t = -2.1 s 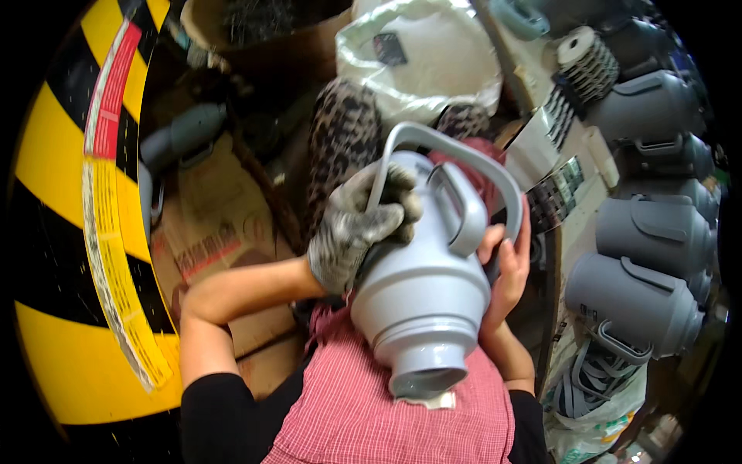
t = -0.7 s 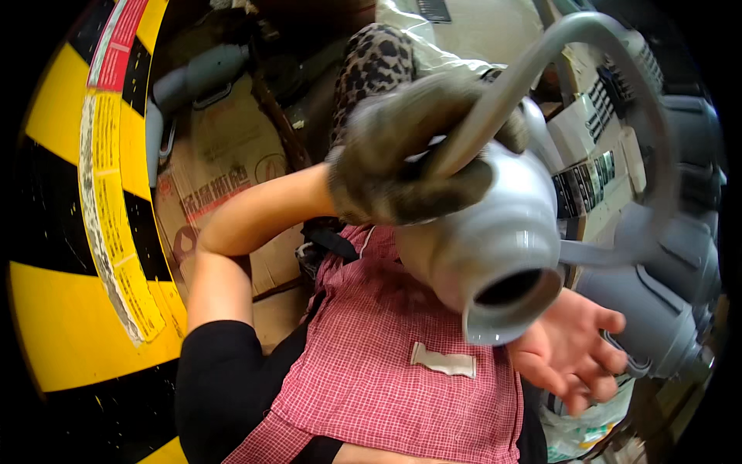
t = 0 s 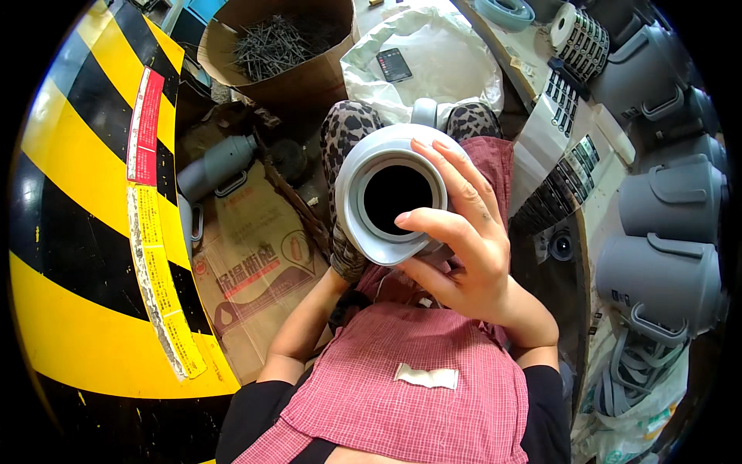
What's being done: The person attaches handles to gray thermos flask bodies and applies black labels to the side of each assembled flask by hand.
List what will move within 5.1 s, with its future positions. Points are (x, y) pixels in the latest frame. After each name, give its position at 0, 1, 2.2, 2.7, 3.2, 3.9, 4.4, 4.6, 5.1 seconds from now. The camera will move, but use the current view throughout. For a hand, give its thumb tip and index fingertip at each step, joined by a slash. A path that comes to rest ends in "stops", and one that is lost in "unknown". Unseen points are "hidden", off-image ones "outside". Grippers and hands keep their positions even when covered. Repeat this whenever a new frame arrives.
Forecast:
gray thermos flask: (397, 197) outside stops
gray thermos flask: (216, 167) (216, 167) (216, 164) (217, 182) (255, 197) (295, 204) (218, 177) (258, 156) (199, 25)
thin gray plastic sprue: hidden hidden hidden hidden (217, 171) (315, 180) (188, 248) (220, 271) hidden
left hand: (388, 208)/(368, 161) (356, 196)/(353, 180) (238, 168)/(227, 168) (248, 201)/(240, 189) (238, 230)/(234, 240) (307, 166)/(300, 96) (203, 138)/(214, 104) (209, 150)/(231, 112) (164, 28)/(147, 21)

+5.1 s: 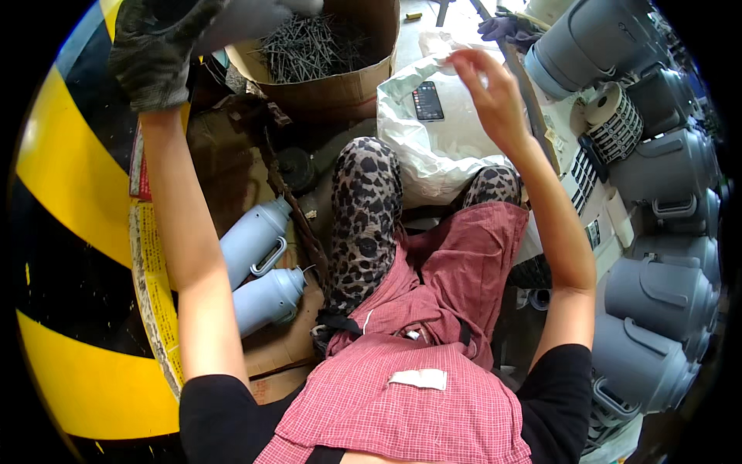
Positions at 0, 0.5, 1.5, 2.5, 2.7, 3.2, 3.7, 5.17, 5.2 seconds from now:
gray thermos flask: (238, 21) (260, 110) (439, 256) (452, 253) (454, 265) (454, 265) (454, 265) (454, 243) (453, 243)
translucent white sealing ring: hidden hidden hidden hidden (483, 146) (490, 145) (502, 131) (468, 274) (467, 274)
left hand: (194, 16)/outside (199, 139)/(162, 131) (436, 269)/(454, 238) (451, 279)/(466, 257) (443, 161)/(443, 144) (483, 144)/(476, 140) (490, 131)/(482, 131) (456, 296)/(445, 266) (457, 297)/(446, 265)
right hand: (457, 63)/(452, 55) (434, 96)/(433, 95) (481, 142)/(481, 138) (472, 130)/(469, 126) (484, 136)/(482, 131) (498, 141)/(497, 138) (521, 135)/(518, 136) (476, 257)/(467, 241) (476, 258)/(467, 242)

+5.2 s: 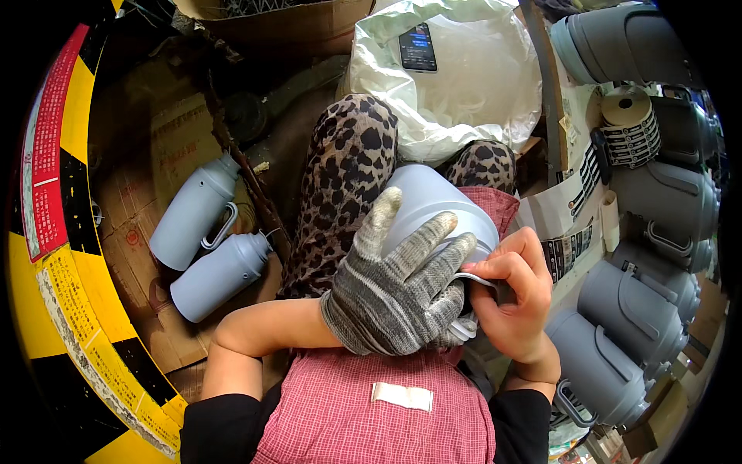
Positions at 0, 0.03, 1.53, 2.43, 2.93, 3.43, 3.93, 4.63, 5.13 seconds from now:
gray thermos flask: (438, 232) (437, 232) (410, 232) (379, 209) (386, 229) (394, 224) (399, 224) (393, 225) (410, 222)
translucent white sealing ring: (466, 304) (464, 304) (438, 278) hidden hidden hidden hidden hidden hidden
left hand: (448, 326)/(438, 288) (449, 327)/(439, 287) (444, 297)/(451, 223) (431, 76)/(416, 61) (400, 135)/(393, 133) (402, 130)/(392, 130) (408, 126)/(397, 130) (409, 126)/(401, 128) (434, 109)/(436, 102)
right hand: (475, 279)/(472, 267) (475, 279)/(472, 268) (463, 311)/(470, 299) (584, 240)/(592, 233) (580, 237)/(586, 230) (585, 243)/(589, 237) stops

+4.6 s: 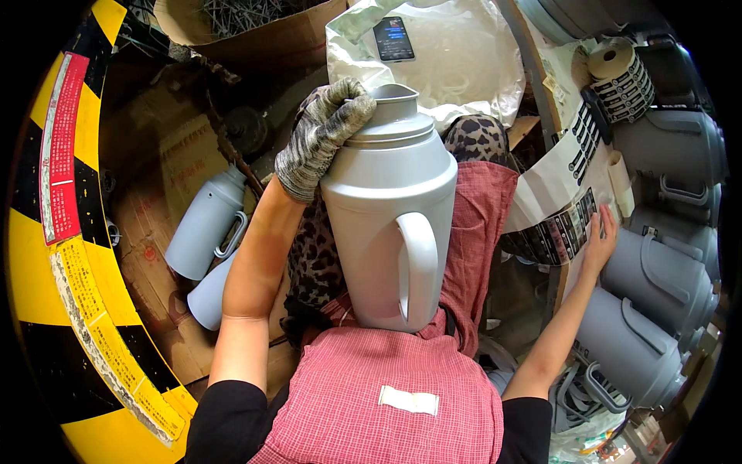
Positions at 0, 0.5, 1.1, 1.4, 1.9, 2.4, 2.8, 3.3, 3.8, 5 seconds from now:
gray thermos flask: (388, 211) (410, 213) (416, 205) (411, 209) (411, 212) (405, 194) (375, 260) (409, 232) (407, 230) (418, 227)
small rectangular product label: hidden hidden (593, 221) (503, 289) (422, 294) (409, 277) hidden hidden hidden hidden
left hand: (372, 101)/(369, 106) (400, 85)/(406, 81) (394, 272)/(385, 221) (402, 326)/(400, 269) (405, 297)/(397, 273) (402, 319)/(423, 311) (249, 135)/(268, 78) (431, 98)/(432, 85) (443, 82)/(440, 74) (369, 205)/(365, 174)
right hand: (596, 214)/(601, 205) (597, 214)/(599, 209) (599, 220)/(600, 218) (520, 286)/(529, 268) (434, 288)/(443, 270) (435, 259)/(460, 226) (465, 277)/(456, 240) (574, 152)/(576, 141) (574, 144)/(578, 135) (575, 146)/(578, 140)

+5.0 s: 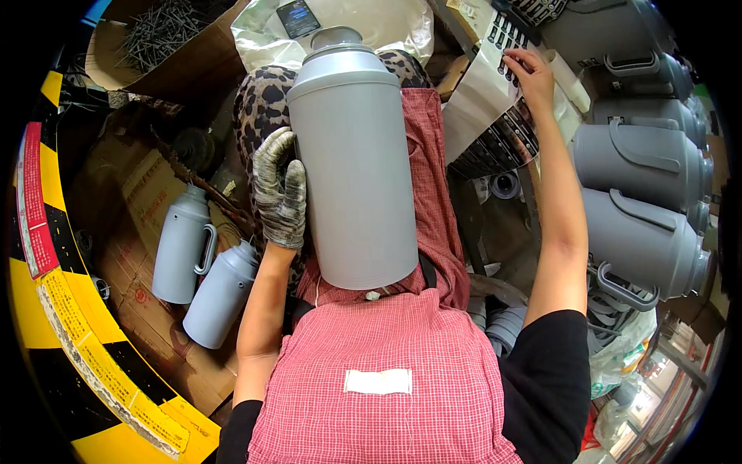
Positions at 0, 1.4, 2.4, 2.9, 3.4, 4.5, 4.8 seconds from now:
gray thermos flask: (355, 168) (353, 165) (353, 165) (353, 165) (334, 162) (476, 217) (477, 207)
narrow black brand label: (506, 63) (438, 123) (341, 110) (337, 112) (285, 86) (356, 220) (358, 241)
round gray flask base cap: hidden hidden hidden hidden hidden (594, 321) (590, 294)
left hand: (299, 162)/(290, 136) (284, 143)/(296, 127) (323, 111)/(316, 111) (287, 100)/(282, 102) (305, 19)/(305, 4) (339, 145)/(346, 128) (309, 135)/(306, 117)
right hand: (506, 57)/(507, 51) (440, 116)/(442, 111) (357, 106)/(370, 104) (372, 91)/(394, 57) (517, 249)/(511, 237) (533, 379)/(580, 356) (559, 324)/(579, 291)

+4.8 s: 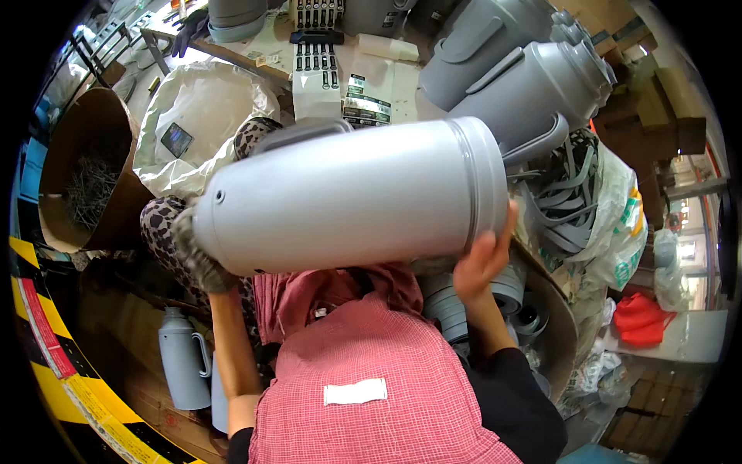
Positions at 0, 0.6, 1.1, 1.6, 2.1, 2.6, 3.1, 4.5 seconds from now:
gray thermos flask: (345, 195) (268, 255) (219, 251) (217, 260) (178, 265) (233, 276) (247, 267) (283, 268)
round gray flask base cap: (487, 186) (372, 234) (310, 266) (306, 260) (230, 211) hidden hidden hidden
gray U-shaped carry handle: hidden hidden hidden hidden (587, 184) (617, 154) (449, 99) (173, 181)
gray thermos flask: (533, 95) (533, 95) (520, 114) (518, 86) stops
left hand: (211, 220)/(204, 209) (108, 311)/(95, 273) (100, 254)/(89, 229) (85, 275)/(85, 242) (170, 345)/(89, 284) (251, 332)/(175, 283) (244, 304)/(208, 292) (194, 260)/(199, 244)
right hand: (476, 232)/(477, 192) (402, 195)/(358, 189) (460, 156)/(511, 161) (513, 205)/(520, 186) (582, 207)/(591, 199) (615, 191)/(614, 189) (493, 105)/(510, 81) (253, 170)/(247, 112)

